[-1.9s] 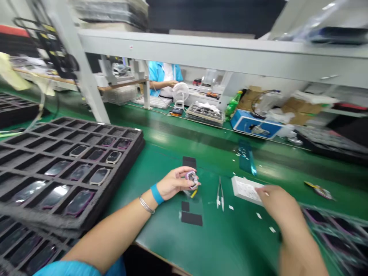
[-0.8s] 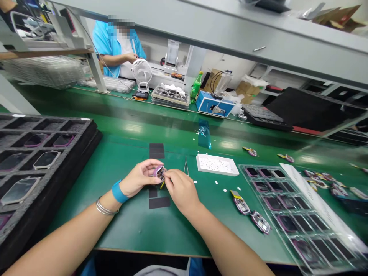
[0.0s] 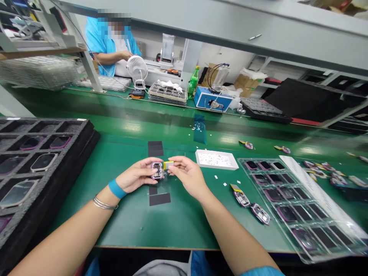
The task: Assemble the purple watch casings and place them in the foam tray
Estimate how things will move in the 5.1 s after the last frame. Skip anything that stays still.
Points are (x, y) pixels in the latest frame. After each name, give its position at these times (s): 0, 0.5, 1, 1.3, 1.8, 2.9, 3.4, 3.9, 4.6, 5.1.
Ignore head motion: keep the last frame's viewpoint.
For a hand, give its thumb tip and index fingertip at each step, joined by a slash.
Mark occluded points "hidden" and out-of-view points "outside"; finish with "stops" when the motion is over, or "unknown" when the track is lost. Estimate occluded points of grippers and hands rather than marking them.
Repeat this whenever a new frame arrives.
purple watch casing with battery: (158, 170) (158, 178) (146, 177) (147, 178) (146, 176) (153, 178) (152, 178) (153, 178) stops
left hand: (158, 171)/(162, 161) (165, 174)/(167, 171) (152, 172)/(155, 168) (151, 174)/(155, 169) (152, 172)/(156, 169) (160, 171)/(160, 169) (160, 171)/(160, 170) (161, 171)/(161, 170) (163, 173)/(162, 170) (159, 177)/(161, 169)
right hand: (170, 167)/(168, 160) (166, 167)/(160, 162) (157, 187)/(154, 187) (157, 184)/(155, 188) (162, 178)/(161, 182) (158, 177)/(157, 172) (157, 177)/(156, 172) (157, 177)/(160, 174) (161, 167)/(161, 168) (157, 173)/(155, 173)

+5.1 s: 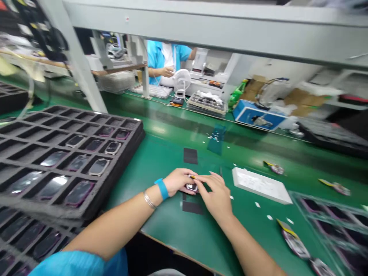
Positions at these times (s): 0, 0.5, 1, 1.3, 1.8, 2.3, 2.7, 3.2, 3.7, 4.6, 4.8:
purple watch casing with battery: (191, 186) (193, 176) (179, 174) (97, 128) (93, 129) (90, 129) stops
silver watch casing with battery: (74, 140) (74, 140) (74, 140) (74, 138) (73, 134) (73, 129) (207, 166) (208, 171) (206, 169) (210, 175) (215, 180)
left hand: (198, 184)/(199, 177) (202, 180)/(202, 169) (183, 175)/(184, 160) (105, 134)/(97, 114) unknown
right hand: (197, 180)/(194, 180) (198, 183)/(202, 170) (206, 179)/(209, 164) (206, 176)/(205, 169) (211, 174)/(209, 169) (212, 176)/(209, 171) (216, 186)/(216, 177) (215, 180)/(212, 171) (218, 194)/(216, 189) (224, 199)/(222, 192) (225, 182)/(223, 174)

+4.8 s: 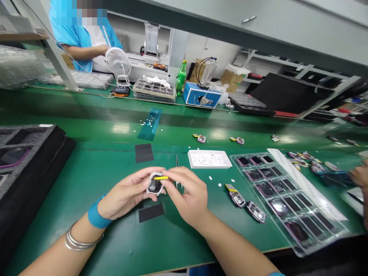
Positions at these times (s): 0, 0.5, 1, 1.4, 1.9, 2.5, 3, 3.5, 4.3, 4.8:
silver watch casing with battery: (155, 184) (156, 184) (152, 185) (152, 178) (151, 176) hidden hidden hidden hidden hidden
purple watch casing with battery: (201, 139) (201, 139) (201, 139) (201, 139) (201, 139) (201, 139) (185, 137) (170, 145) (142, 178) (143, 183)
left hand: (151, 180)/(161, 167) (160, 184)/(165, 173) (161, 182)/(161, 176) (151, 179)/(159, 166) (155, 178)/(160, 162) unknown
right hand: (167, 180)/(160, 175) (167, 175)/(159, 171) (161, 178)/(153, 177) (156, 180)/(147, 182) (153, 182)/(155, 159) (159, 172)/(159, 161) (178, 136)/(181, 133) (170, 140)/(167, 141) (164, 176)/(164, 169) (152, 184)/(151, 184)

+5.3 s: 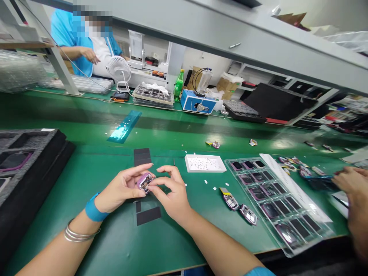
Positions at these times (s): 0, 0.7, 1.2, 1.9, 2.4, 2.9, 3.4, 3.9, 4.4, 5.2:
purple watch casing with battery: (145, 182) (140, 174) (142, 179) (148, 181) (144, 176) (144, 176) (142, 182) (141, 184) (139, 184) (143, 184)
left hand: (146, 193)/(151, 165) (140, 174)/(142, 158) (139, 176)/(142, 163) (149, 182)/(149, 167) (142, 176)/(145, 164) (140, 176)/(144, 164) (139, 182)/(145, 166) (138, 182)/(148, 168) (136, 181)/(147, 169) (142, 187)/(146, 169)
right hand: (151, 185)/(150, 186) (172, 169)/(170, 171) (178, 163)/(178, 165) (157, 175)/(154, 181) (159, 165)/(159, 165) (153, 170)/(154, 170) (154, 177)/(152, 177) (154, 178)/(152, 179) stops

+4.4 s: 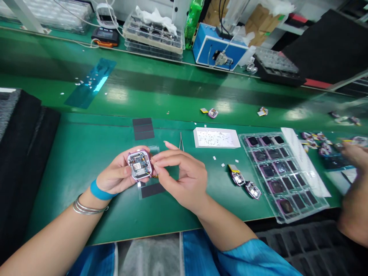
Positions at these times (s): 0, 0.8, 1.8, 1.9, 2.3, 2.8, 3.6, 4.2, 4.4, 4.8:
purple watch casing with battery: (140, 165) (144, 163) (147, 160) (146, 161) (142, 163) (148, 171) (143, 161) (144, 161) (133, 154) (135, 155)
left hand: (134, 170)/(148, 151) (142, 176)/(147, 151) (147, 174)/(146, 149) (146, 174)/(146, 149) (139, 173)/(146, 150) (144, 178)/(154, 156) (143, 161)/(150, 145) (149, 157)/(151, 153) (139, 150)/(141, 147) (140, 151)/(141, 146)
right hand: (159, 165)/(156, 171) (158, 161)/(154, 166) (157, 158)/(155, 163) (157, 159)/(155, 163) (158, 160)/(158, 162) (150, 166)/(150, 167) (159, 174)/(154, 163) (154, 152)/(152, 141) (147, 176)/(143, 177) (142, 179)/(141, 180)

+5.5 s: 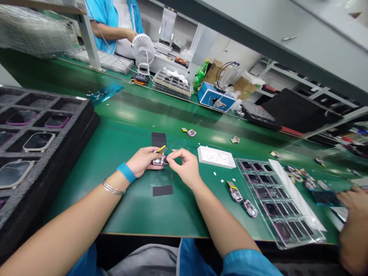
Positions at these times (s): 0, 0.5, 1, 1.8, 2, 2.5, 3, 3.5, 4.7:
purple watch casing with battery: (158, 159) (164, 163) (163, 163) (162, 163) (162, 164) (168, 162) (166, 157) stops
left hand: (165, 156)/(165, 152) (170, 159)/(171, 156) (170, 159)/(171, 155) (169, 160)/(170, 156) (169, 159)/(170, 156) (173, 164)/(175, 156) (165, 162)/(170, 150) (166, 160)/(171, 150) (173, 159)/(175, 149)
right hand: (168, 159)/(171, 162) (167, 164)/(172, 157) (167, 163)/(173, 160) (166, 164)/(170, 160) (166, 163)/(168, 158) (175, 155)/(172, 155) (169, 160)/(164, 159) (174, 157)/(167, 154) (167, 162)/(166, 149)

